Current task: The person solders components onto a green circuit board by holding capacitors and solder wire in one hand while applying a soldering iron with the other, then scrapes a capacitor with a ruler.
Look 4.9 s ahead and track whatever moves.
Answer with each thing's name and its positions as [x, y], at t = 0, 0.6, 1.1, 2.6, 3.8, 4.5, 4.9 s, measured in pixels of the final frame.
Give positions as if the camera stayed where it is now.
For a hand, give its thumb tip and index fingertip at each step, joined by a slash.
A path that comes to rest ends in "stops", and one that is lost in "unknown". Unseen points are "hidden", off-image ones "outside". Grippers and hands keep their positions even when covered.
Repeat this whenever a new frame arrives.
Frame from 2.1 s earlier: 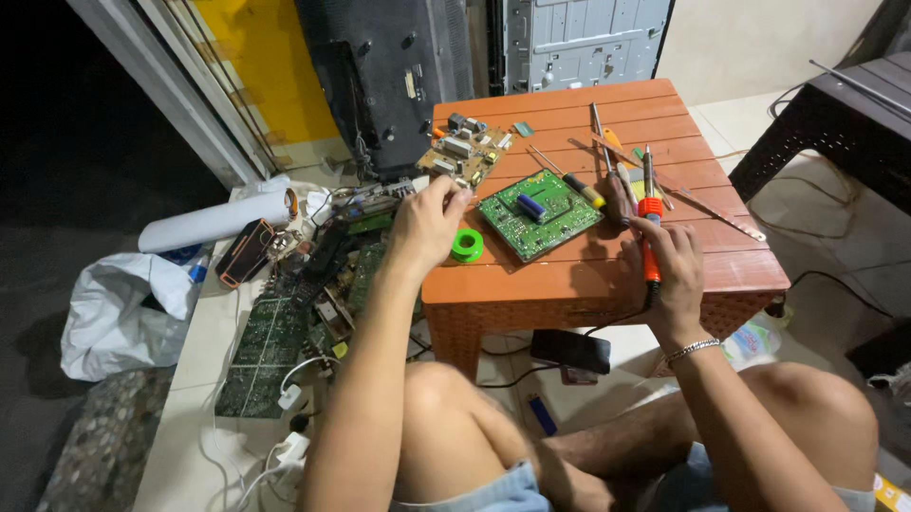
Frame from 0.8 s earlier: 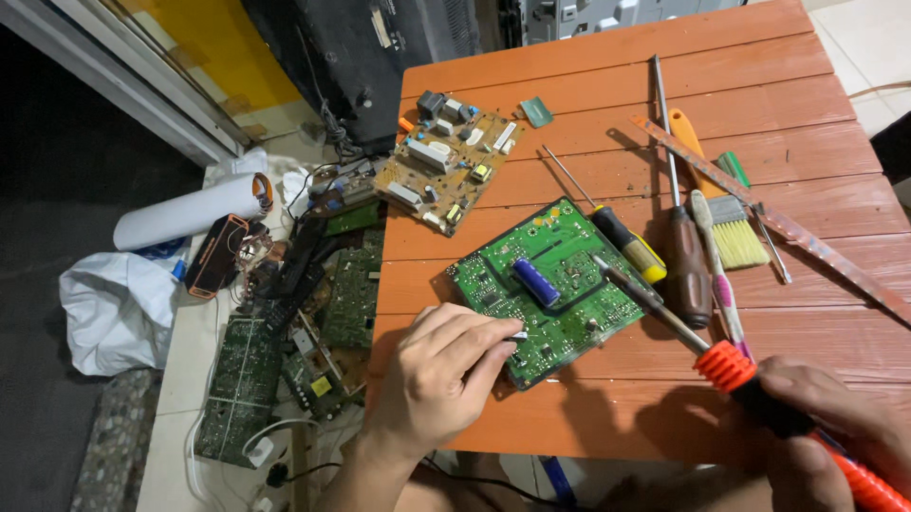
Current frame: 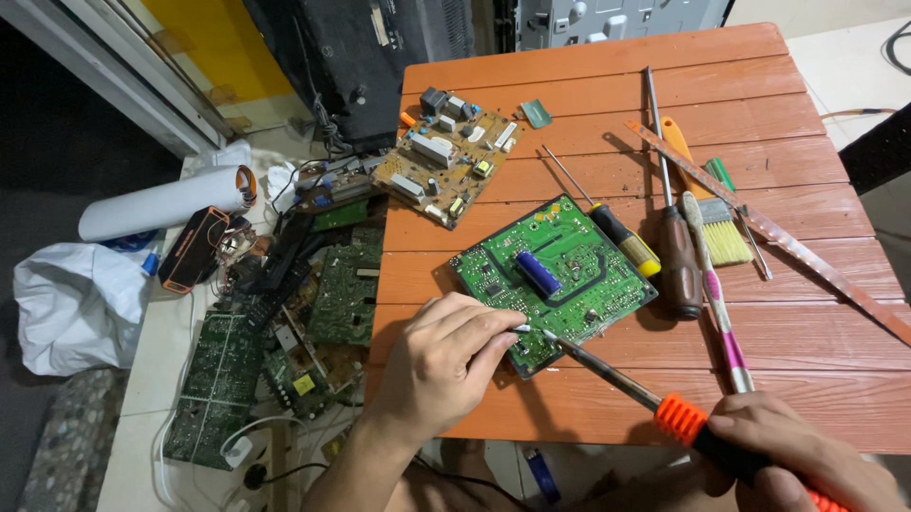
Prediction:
orange and black soldering iron: [692, 425] [686, 424] [681, 430] [713, 444] [665, 442] [750, 386] [743, 375]
right hand: [778, 476]/[718, 417] [772, 471]/[710, 415] [755, 479]/[695, 426] [734, 499]/[735, 442] [729, 495]/[687, 453] [789, 419]/[786, 393] [806, 465]/[784, 386]

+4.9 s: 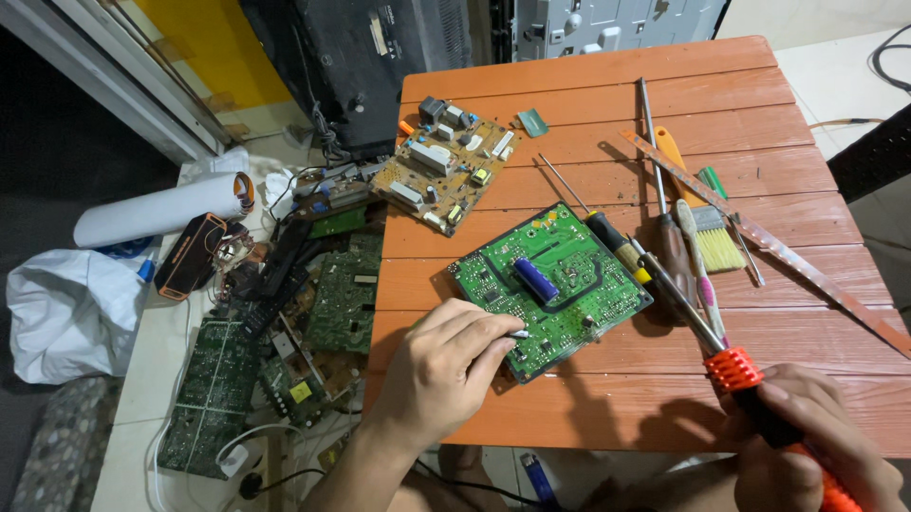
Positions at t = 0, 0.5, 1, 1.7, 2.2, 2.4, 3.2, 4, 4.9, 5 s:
orange and black soldering iron: [737, 378] [736, 376] [740, 373] [739, 351] [667, 416] [679, 417] [670, 441] [644, 453] [630, 469] [629, 469]
green solder wire spool: hidden hidden [438, 347] [456, 385] [583, 480] [550, 453] [497, 371] [512, 379] stops
left hand: [512, 335]/[518, 327] [512, 336]/[521, 325] [435, 386]/[447, 311] [474, 411]/[466, 345] [609, 497]/[580, 425] [592, 467]/[545, 404] [508, 366]/[495, 342] [527, 379]/[529, 367] [529, 370]/[535, 361] [529, 372]/[535, 360]
right hand: [800, 467]/[777, 389] [801, 463]/[772, 386] [807, 458]/[776, 374] [741, 434]/[725, 373] [655, 479]/[657, 476] [670, 466]/[667, 473] [718, 507]/[694, 455] [686, 492]/[664, 457] [664, 493]/[648, 471] [661, 493]/[643, 472]

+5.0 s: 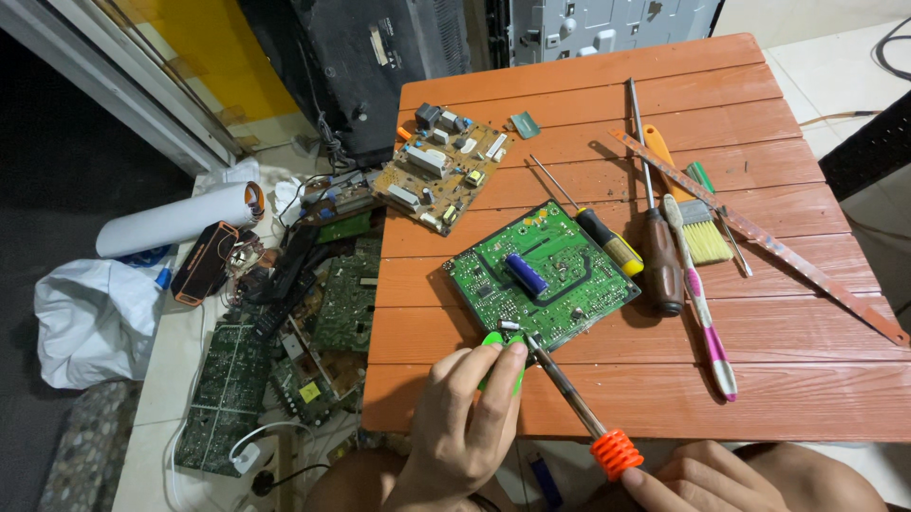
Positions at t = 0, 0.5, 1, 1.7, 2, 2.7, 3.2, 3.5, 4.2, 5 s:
orange and black soldering iron: [618, 455] [618, 456] [624, 456] [618, 453] [620, 454] [669, 474] [722, 369] [712, 368] [705, 371] [620, 341]
green solder wire spool: [501, 361] [505, 359] [505, 360] [455, 372] [402, 317] stops
green circuit board with a blue capacitor: [542, 283] [542, 283] [542, 283] [542, 283] [542, 283] [542, 283] [555, 298] stops
small silver and black capacitor: [510, 326] [510, 326] [510, 326] [510, 326] [510, 326] [510, 326] [553, 347] stops
left hand: [516, 360]/[519, 347] [520, 360]/[521, 345] [522, 358]/[519, 344] [484, 367]/[442, 353] [424, 319]/[399, 302] [467, 339]/[472, 312] [555, 381]/[534, 336] [547, 357]/[562, 340] [557, 356]/[562, 341] [544, 354]/[548, 341]
right hand: [649, 478]/[631, 458] [653, 478]/[631, 458] [661, 476]/[641, 460] [654, 473]/[636, 456] [661, 469]/[638, 452] [688, 496]/[709, 503] [732, 452]/[732, 383] [707, 443]/[715, 387] [711, 458]/[712, 398] [585, 397]/[601, 366]

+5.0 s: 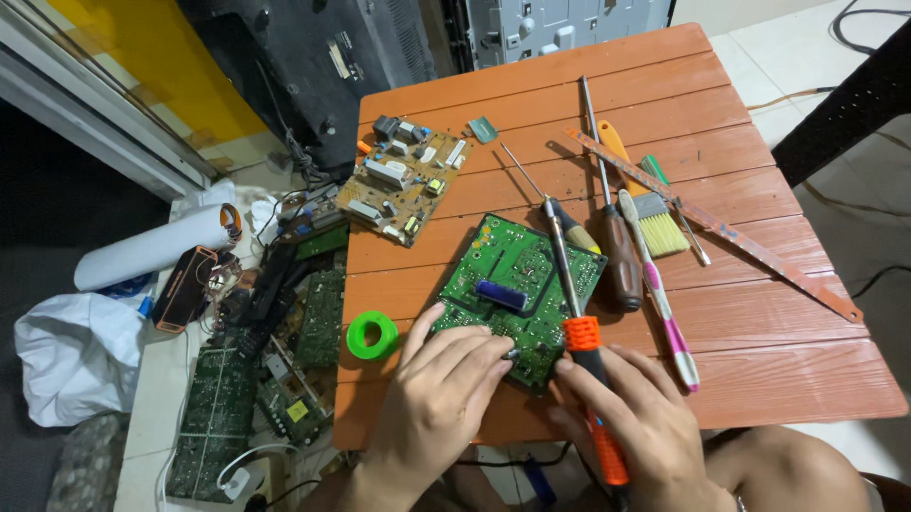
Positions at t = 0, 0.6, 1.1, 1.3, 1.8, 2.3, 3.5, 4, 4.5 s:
orange and black soldering iron: [584, 341] [572, 337] [571, 336] [570, 337] [566, 336] [668, 429] [655, 440] [659, 443] [673, 443]
left hand: [506, 361]/[508, 348] [516, 360]/[520, 360] [517, 368]/[517, 358] [520, 369]/[507, 356] [517, 363]/[512, 363] [518, 366]/[511, 353] [525, 360]/[517, 346] stops
right hand: [554, 399]/[565, 368] [558, 390]/[557, 359] [559, 390]/[555, 359] [556, 393]/[554, 358] [569, 393]/[551, 357] [709, 504]/[684, 428] [720, 495]/[681, 439] [706, 502]/[685, 441] [735, 487]/[701, 441]

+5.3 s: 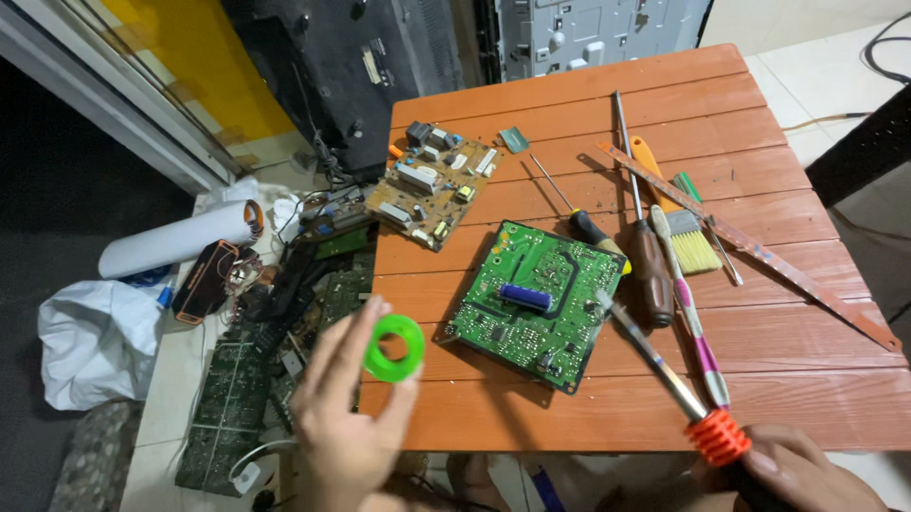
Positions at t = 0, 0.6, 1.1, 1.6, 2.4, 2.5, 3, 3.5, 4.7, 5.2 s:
orange and black soldering iron: [720, 439] [695, 473] [687, 468] [684, 467] [694, 470] [694, 470] [685, 471] [712, 478] [296, 325] [337, 348]
green solder wire spool: [393, 348] [514, 342] [519, 345] [523, 343] [527, 343] [528, 343] [527, 342] [464, 329] [405, 334] [405, 334]
left hand: [410, 364]/[368, 305] [515, 353]/[503, 310] [522, 359]/[506, 312] [525, 357]/[509, 310] [528, 356]/[512, 312] [530, 355]/[514, 309] [530, 355]/[514, 309] [470, 350]/[453, 317] [311, 348]/[307, 360] [307, 368]/[298, 373]
right hand: [747, 443]/[715, 450] outside/[726, 475] outside/[719, 470] outside/[712, 464] [761, 510]/[726, 471] outside/[726, 471] [755, 507]/[714, 470] [770, 510]/[740, 481] [594, 455]/[565, 442] unknown

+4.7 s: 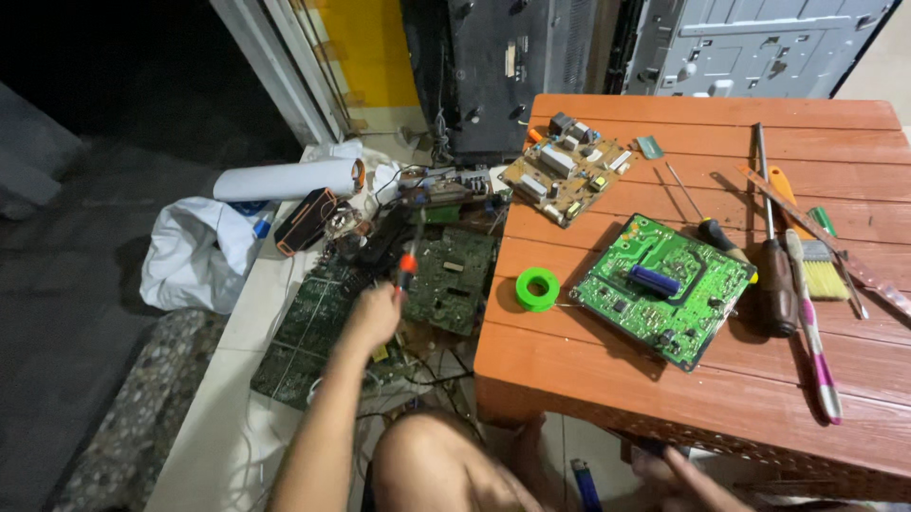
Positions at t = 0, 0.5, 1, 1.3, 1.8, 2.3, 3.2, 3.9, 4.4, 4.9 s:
orange and black soldering iron: [407, 267] [440, 296] stops
green circuit board with a blue capacitor: [663, 290] [663, 290] [663, 290] [663, 290] [663, 290] [663, 290] [665, 279] [666, 272] stops
long orange metal ruler: [840, 256] [840, 256] [840, 256] [857, 280] outside [707, 382] [714, 366] [703, 376] outside [850, 274]
left hand: [402, 295]/[395, 306] [397, 312]/[386, 315] [673, 304]/[676, 269] [672, 295]/[680, 276] [682, 337]/[668, 323] [676, 338]/[674, 329] [673, 340]/[669, 339] [670, 334]/[666, 332] [677, 333]/[666, 322] [677, 327]/[666, 319]

